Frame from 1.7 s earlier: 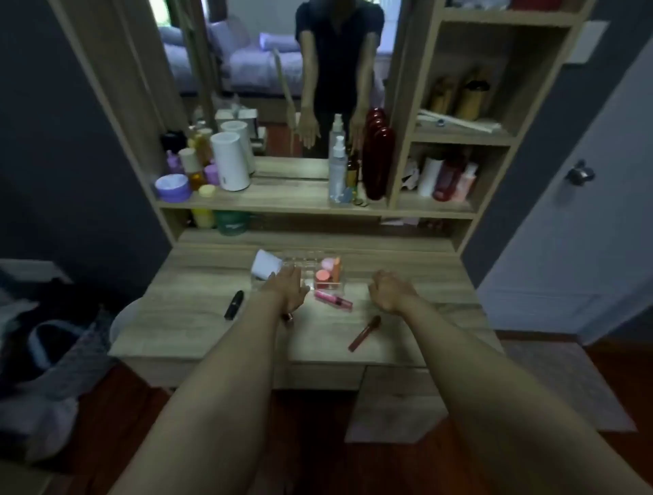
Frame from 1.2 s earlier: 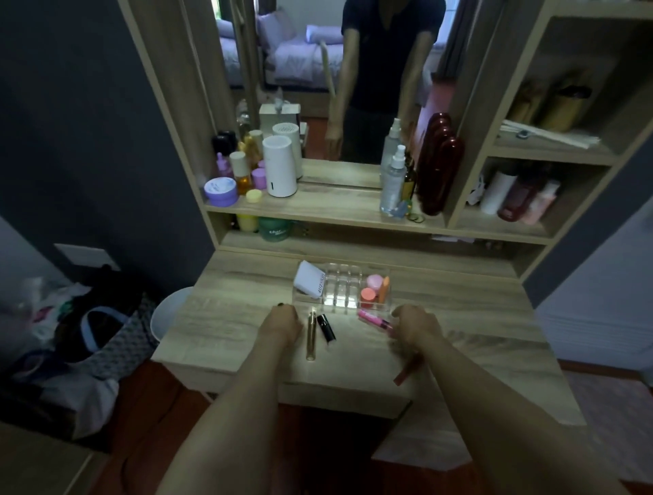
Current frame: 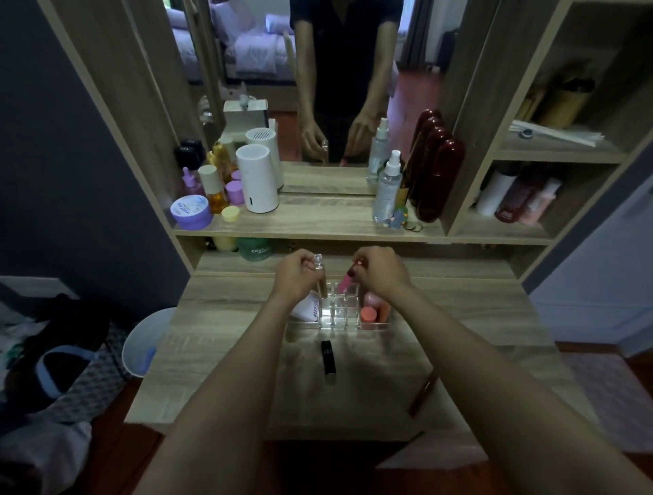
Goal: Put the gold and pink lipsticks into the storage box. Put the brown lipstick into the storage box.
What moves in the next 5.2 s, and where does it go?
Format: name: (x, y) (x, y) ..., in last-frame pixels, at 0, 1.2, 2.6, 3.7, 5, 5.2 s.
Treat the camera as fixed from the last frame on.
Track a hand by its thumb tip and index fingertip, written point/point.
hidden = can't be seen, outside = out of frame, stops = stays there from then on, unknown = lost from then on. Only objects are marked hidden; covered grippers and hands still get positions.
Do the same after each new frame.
brown lipstick: (422, 394) (422, 394) (430, 346) (356, 269) (358, 282) (358, 282)
left hand: (320, 275)/(320, 264) (324, 281)/(324, 278) (285, 302)/(282, 301) (278, 315)/(280, 311) (280, 357)/(267, 335) (276, 356)/(268, 338)
right hand: (355, 266)/(353, 258) (359, 279)/(351, 262) (428, 326)/(436, 339) (360, 263)/(360, 254) (362, 256)/(374, 225) (338, 274)/(341, 272)

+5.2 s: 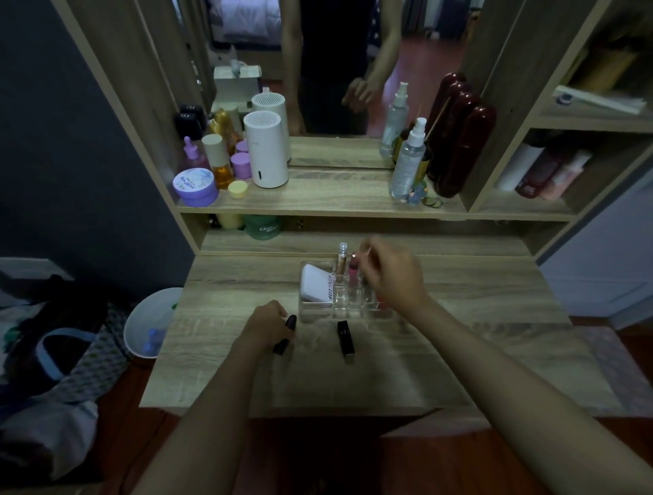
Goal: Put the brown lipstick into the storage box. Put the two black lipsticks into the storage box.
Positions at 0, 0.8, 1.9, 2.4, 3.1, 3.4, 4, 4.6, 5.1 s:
brown lipstick: (373, 261) (373, 261) (373, 261) (373, 261) (373, 261) (372, 262) (370, 264) (369, 265) (503, 260)
rounded black lipstick: (285, 335) (325, 278) (338, 269) (340, 275) stops
square black lipstick: (345, 338) (345, 336) (355, 272) (353, 279) stops
left hand: (292, 338)/(282, 318) (322, 282)/(319, 269) (340, 281)/(342, 267) (340, 278)/(346, 275) (341, 282)/(344, 275) (345, 263)/(335, 256) (362, 254)/(362, 243) (361, 255)/(362, 248) (329, 238)/(327, 229)
right hand: (360, 253)/(362, 251) (343, 342)/(354, 333) (364, 270)/(354, 264) (363, 278)/(350, 271) (362, 282)/(354, 275) (374, 252)/(374, 252) (376, 252)/(372, 248) (374, 252)/(373, 243) (404, 246)/(405, 239)

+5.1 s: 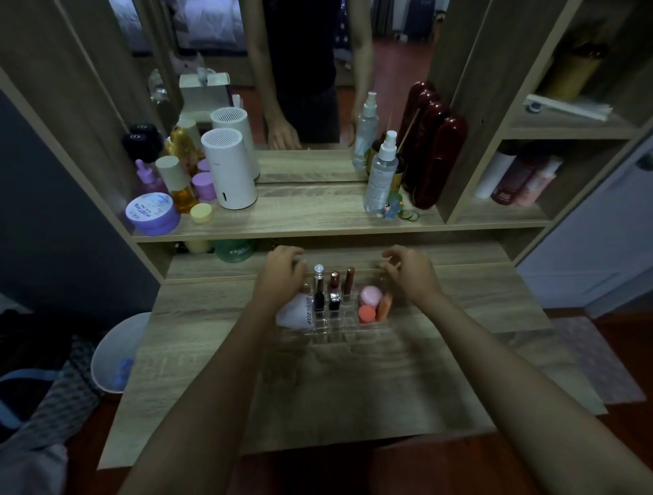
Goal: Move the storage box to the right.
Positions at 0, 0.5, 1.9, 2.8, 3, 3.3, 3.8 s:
clear plastic storage box: (335, 309) (334, 310) (397, 300) (471, 295) (479, 294) (483, 294) (494, 296)
left hand: (303, 260)/(301, 250) (268, 321)/(272, 323) (340, 316)/(343, 316) (419, 309)/(419, 307) (424, 307)/(428, 311) (430, 305)/(431, 307) (448, 280)/(435, 270)
right hand: (383, 263)/(384, 255) (397, 311)/(402, 328) (453, 310)/(452, 316) (525, 298)/(524, 306) (532, 298)/(531, 307) (539, 299)/(535, 306) (590, 309)/(587, 325)

